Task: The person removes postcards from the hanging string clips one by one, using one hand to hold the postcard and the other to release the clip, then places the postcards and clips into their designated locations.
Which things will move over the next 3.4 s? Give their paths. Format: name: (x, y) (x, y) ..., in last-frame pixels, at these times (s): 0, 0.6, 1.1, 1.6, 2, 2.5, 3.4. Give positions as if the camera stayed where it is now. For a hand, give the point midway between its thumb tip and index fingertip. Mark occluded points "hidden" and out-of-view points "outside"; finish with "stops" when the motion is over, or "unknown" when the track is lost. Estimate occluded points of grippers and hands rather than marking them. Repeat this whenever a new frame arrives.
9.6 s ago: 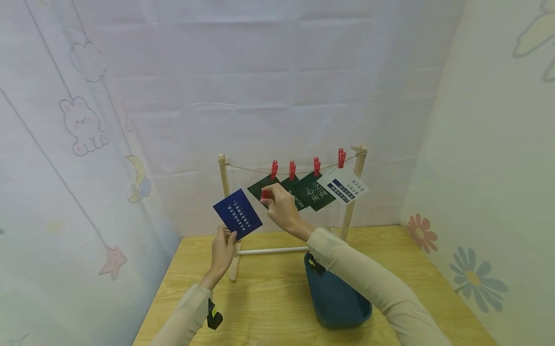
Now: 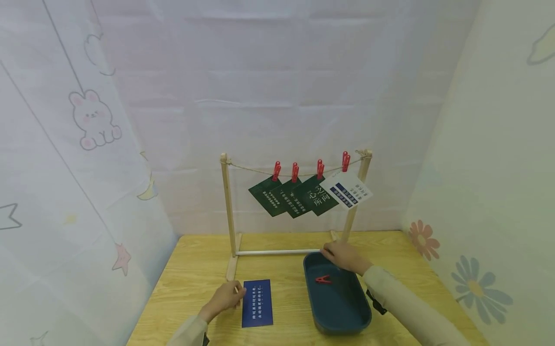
left hand: (250, 296) (251, 280) (255, 266) (259, 259) (257, 244) (264, 241) (264, 243)
right hand: (331, 256) (335, 233) (335, 216) (321, 202) (309, 191) (291, 181) (276, 175)

